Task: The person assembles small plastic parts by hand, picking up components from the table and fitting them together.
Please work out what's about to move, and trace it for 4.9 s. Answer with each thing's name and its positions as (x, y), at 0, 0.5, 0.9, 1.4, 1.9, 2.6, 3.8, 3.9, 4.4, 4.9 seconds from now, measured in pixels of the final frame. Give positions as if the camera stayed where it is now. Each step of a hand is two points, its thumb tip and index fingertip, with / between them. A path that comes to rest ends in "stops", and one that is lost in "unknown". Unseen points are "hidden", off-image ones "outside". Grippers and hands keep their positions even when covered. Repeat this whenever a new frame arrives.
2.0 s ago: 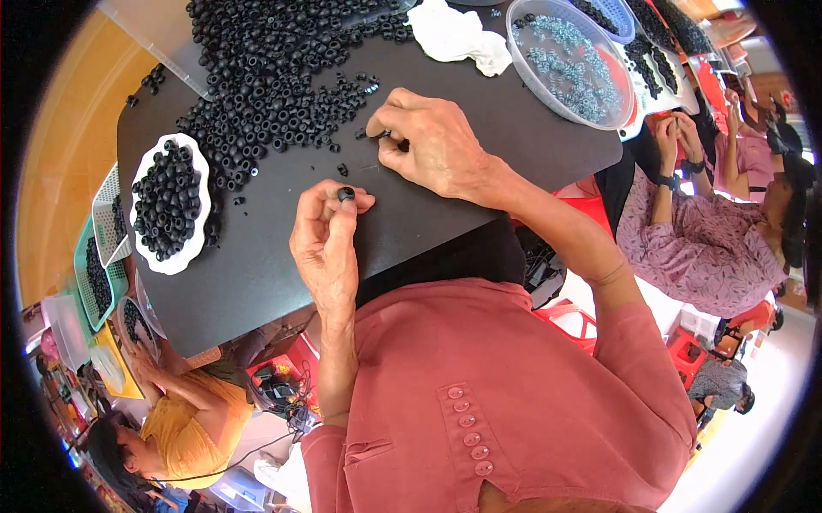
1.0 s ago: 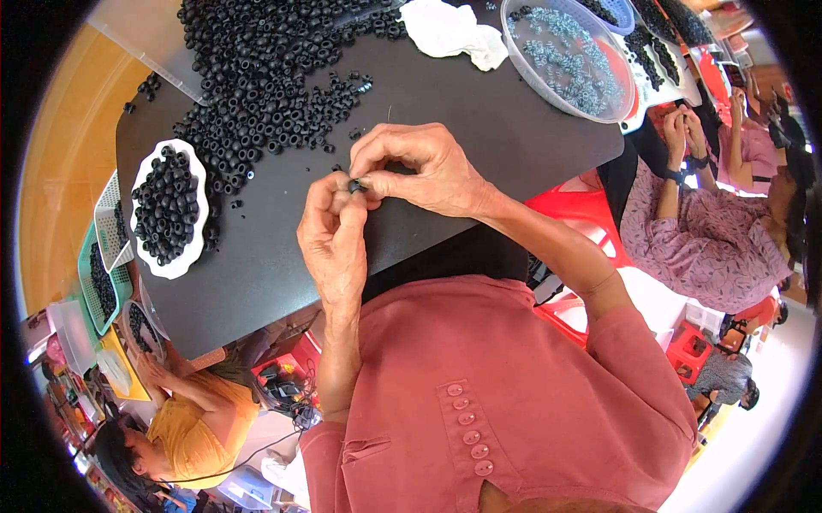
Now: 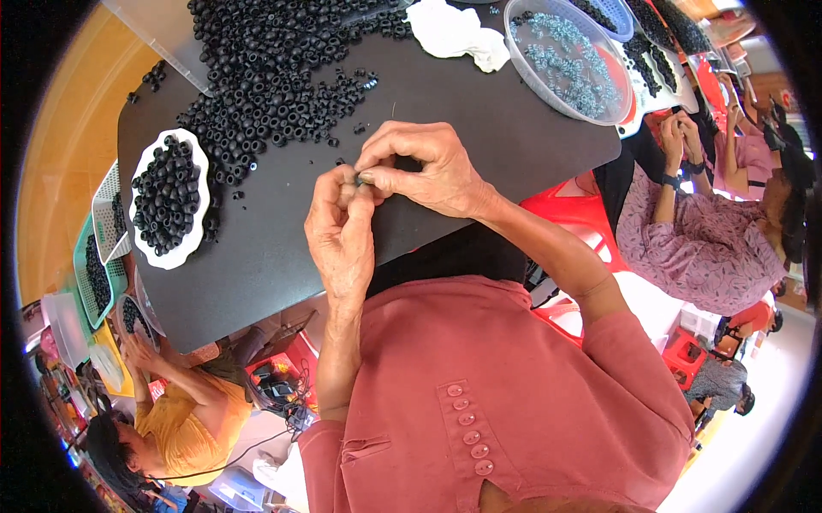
small black plastic insert: (360, 128) (360, 128) (354, 136) (365, 142) (364, 151) (355, 175) hidden hidden hidden hidden
right hand: (372, 175)/(364, 167) (377, 163)/(370, 157) (368, 139)/(355, 126) (373, 151)/(362, 139) (377, 157)/(363, 151) (369, 174)/(357, 171) (370, 171)/(356, 168) (372, 170)/(359, 168) (369, 174)/(360, 172) (375, 188)/(350, 166)

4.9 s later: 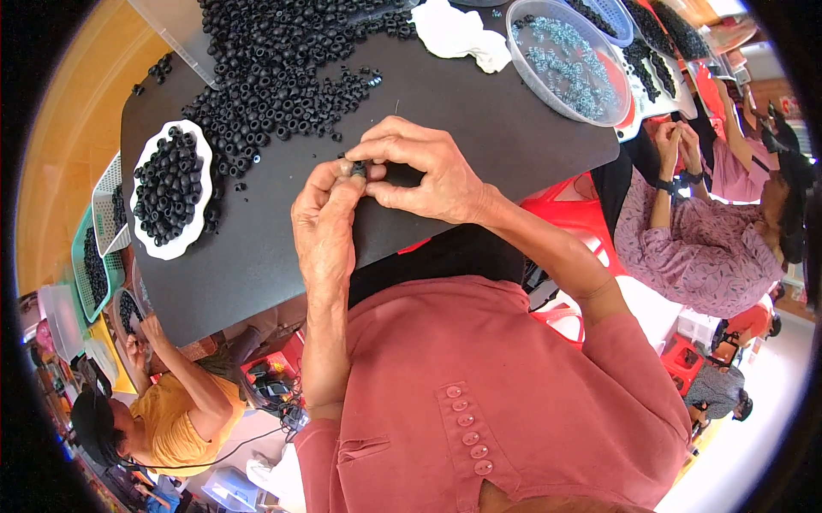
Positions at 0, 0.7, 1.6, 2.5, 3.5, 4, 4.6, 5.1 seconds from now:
black round plastic cap: (358, 168) (366, 169) (361, 169) (366, 173) (363, 148) (385, 118) hidden hidden
small bluish metal spring cluster: (375, 81) (375, 81) (375, 81) (375, 81) (375, 81) (375, 81) (366, 94) (358, 105)
left hand: (353, 175)/(360, 162) (367, 178)/(366, 166) (359, 178)/(365, 166) (354, 175)/(368, 164) (335, 188)/(347, 186) (335, 189)/(347, 188) (340, 189)/(351, 188) (343, 186)/(352, 184)
right hand: (376, 182)/(353, 159) (381, 165)/(369, 159) (376, 175)/(359, 159) (369, 182)/(355, 164) (363, 159)/(358, 142) (385, 135)/(381, 109) (368, 76)/(361, 70) (367, 102)/(360, 87)

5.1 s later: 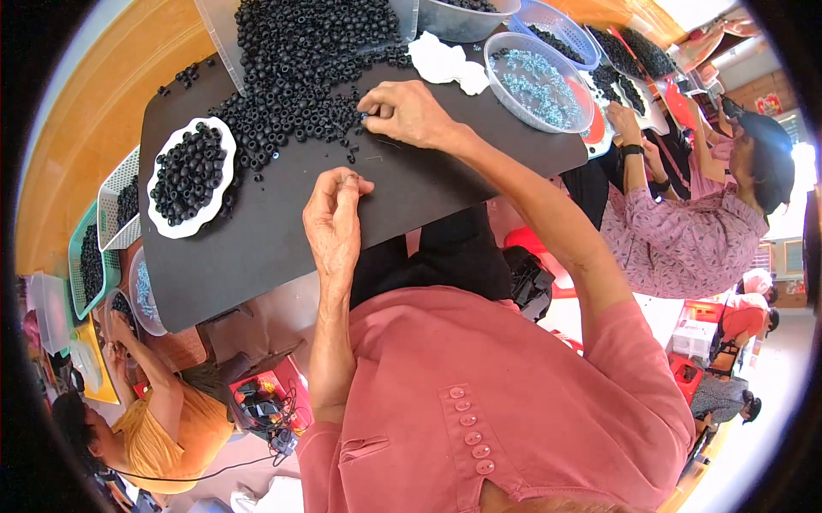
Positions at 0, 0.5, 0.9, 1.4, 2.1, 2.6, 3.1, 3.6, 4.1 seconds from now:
small bluish metal spring cluster: (365, 117) (377, 111) (385, 116) (389, 112) (392, 113) (396, 111) stops
left hand: (351, 178)/(359, 179) (358, 175)/(363, 174) (380, 130)/(373, 113) (382, 127)/(380, 121) (386, 128)/(381, 119) (386, 120)/(387, 123) (386, 125)/(384, 118) (386, 120)/(386, 123) (388, 121)/(390, 127)
right hand: (371, 118)/(365, 106) (380, 121)/(370, 106) (386, 118)/(378, 113) (395, 121)/(387, 116) stops

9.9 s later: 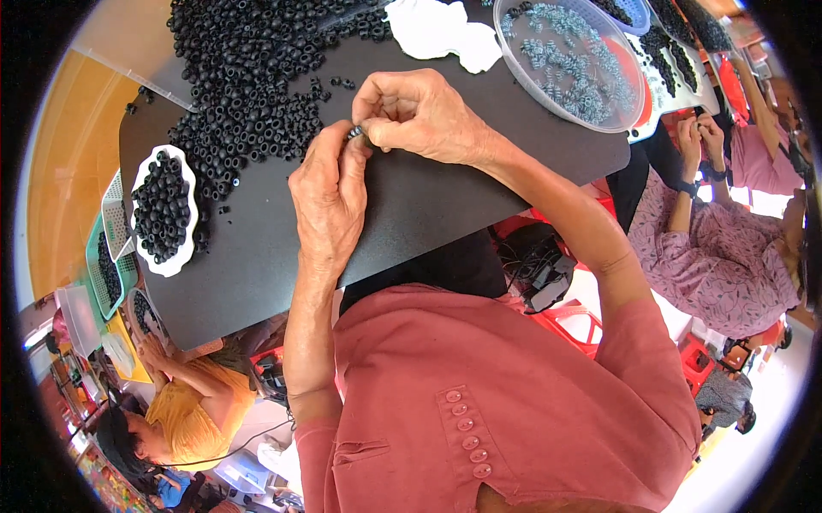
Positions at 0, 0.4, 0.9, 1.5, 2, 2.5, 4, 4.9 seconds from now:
left hand: (356, 141)/(356, 128) (350, 135)/(365, 142) (353, 140)/(353, 131) (340, 130)/(354, 127) (343, 132)/(344, 126) (349, 130)/(345, 122) (351, 138)/(349, 127) (355, 144)/(352, 132)

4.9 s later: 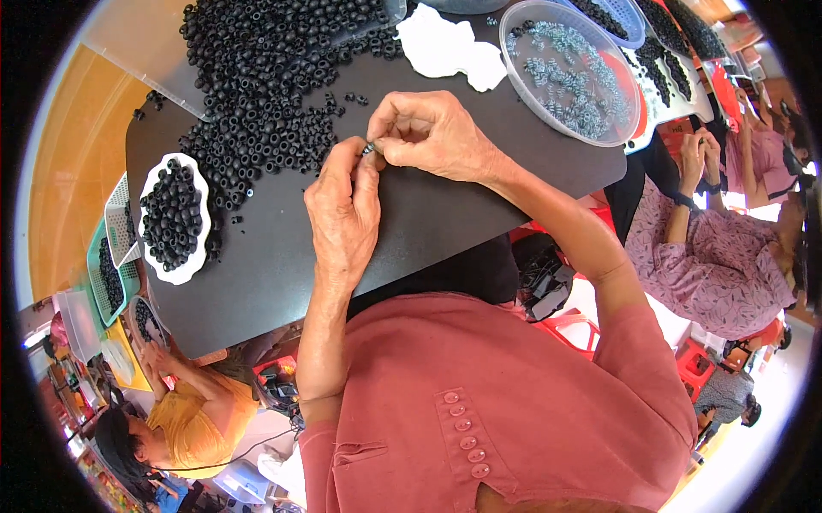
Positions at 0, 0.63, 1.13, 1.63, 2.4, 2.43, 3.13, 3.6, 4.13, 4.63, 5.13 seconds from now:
left hand: (368, 159)/(366, 147) (365, 155)/(374, 152) (354, 152)/(388, 159) (372, 160)/(368, 147) (369, 163)/(364, 148) (370, 163)/(364, 148) (373, 162)/(365, 143) (362, 154)/(390, 162) (362, 155)/(360, 144) (373, 164)/(364, 151) (371, 163)/(360, 145)

